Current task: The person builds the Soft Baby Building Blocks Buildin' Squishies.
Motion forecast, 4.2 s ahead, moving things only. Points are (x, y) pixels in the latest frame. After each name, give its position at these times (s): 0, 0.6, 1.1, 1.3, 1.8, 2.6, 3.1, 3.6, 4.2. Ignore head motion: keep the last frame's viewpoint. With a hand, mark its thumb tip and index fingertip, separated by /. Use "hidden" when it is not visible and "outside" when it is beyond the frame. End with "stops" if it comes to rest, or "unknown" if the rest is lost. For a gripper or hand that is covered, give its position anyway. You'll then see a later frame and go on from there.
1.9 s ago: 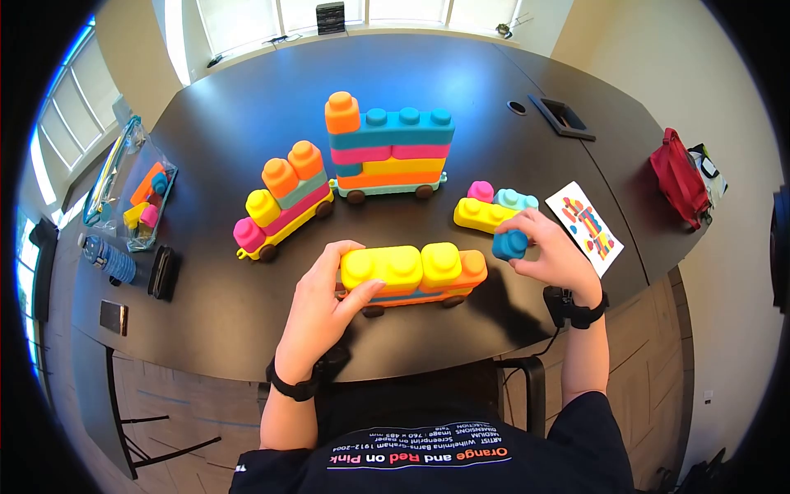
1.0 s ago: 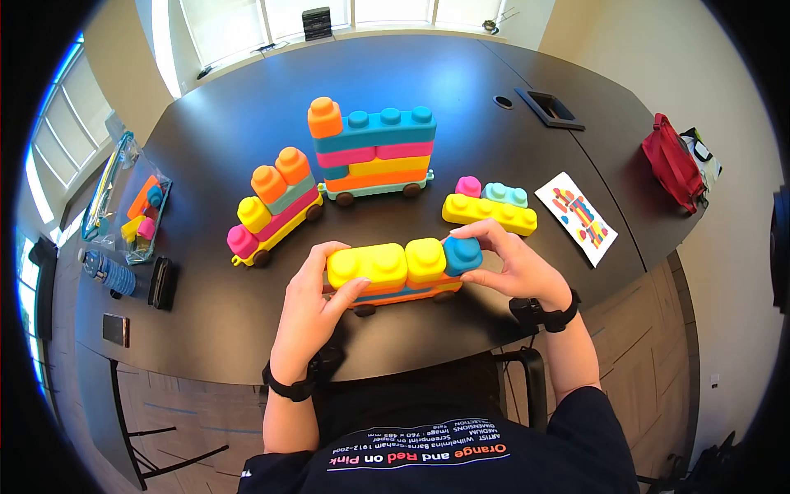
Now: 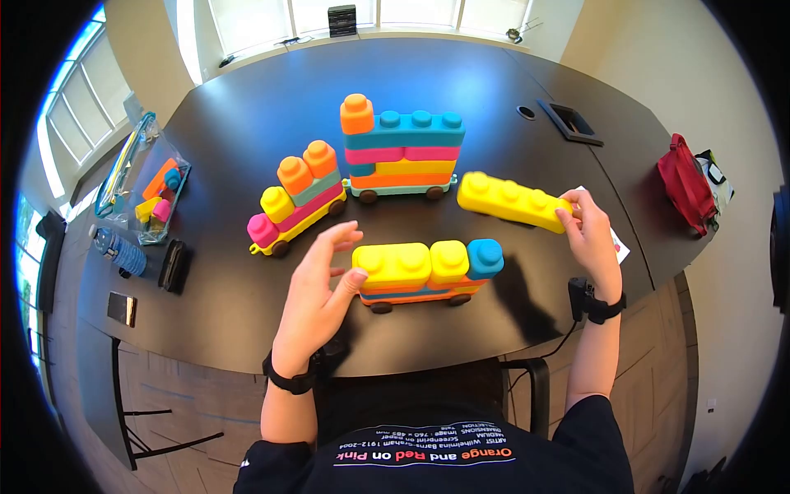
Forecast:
small dark teal block: (485, 258) (485, 258) (482, 277) stops
long yellow four-stud block: (513, 203) (438, 243) (429, 251) (425, 250) (434, 252) (427, 253) stops
light blue two-stud block: (525, 204) (525, 204) (525, 204) (525, 204) (525, 204) (522, 208) (472, 201) (435, 234) (436, 235)
right hand: (556, 209)/(564, 200) (499, 237)/(502, 219) (485, 251)/(490, 226) (485, 245)/(488, 221) (487, 243)/(487, 219) (531, 219)/(532, 197) (499, 216)/(489, 177) (457, 247)/(451, 203) (489, 205)/(491, 181)

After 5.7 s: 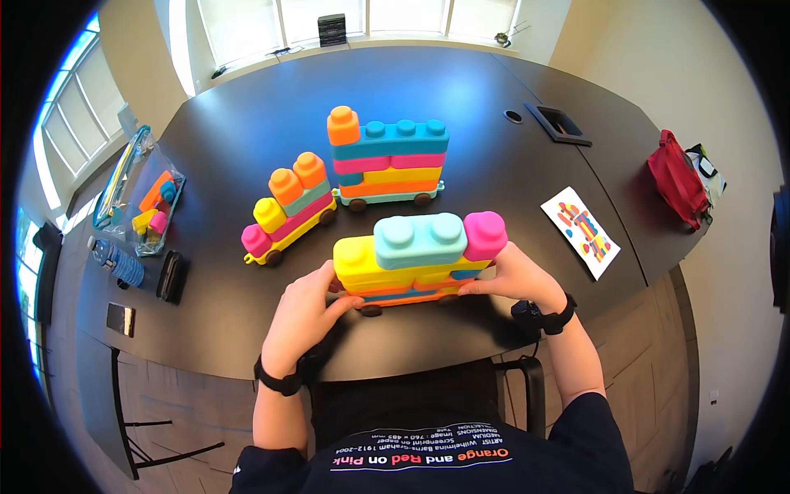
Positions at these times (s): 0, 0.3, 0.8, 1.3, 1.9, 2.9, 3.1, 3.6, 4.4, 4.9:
small dark teal block: (464, 274) (487, 265) (560, 206) (539, 203) stops
long yellow four-stud block: (415, 267) (438, 252) (527, 170) (507, 171) stops
light blue two-stud block: (420, 241) (459, 224) (549, 150) (520, 152) stops
small pink block: (485, 235) (519, 227) (589, 178) (561, 171) stops
orange toy wagon with stacked blocks: (409, 289) (428, 274) (507, 197) (494, 198) stops
left hand: (358, 299)/(346, 269) (377, 276)/(369, 245) (274, 213)/(257, 160) (272, 235)/(263, 192) (267, 238)/(253, 187) (100, 436)/(92, 442) (99, 436)/(91, 443) (98, 429)/(88, 434) (95, 419)/(86, 420) (95, 417)/(84, 418)
right hand: (461, 288)/(452, 244) (468, 279)/(468, 230) (537, 218)/(546, 187) (522, 219)/(529, 198) (529, 215)/(541, 178) (712, 362)/(717, 359) (711, 363)/(717, 361) (711, 357)/(717, 354) (710, 354)/(716, 351) (710, 352)/(717, 347)

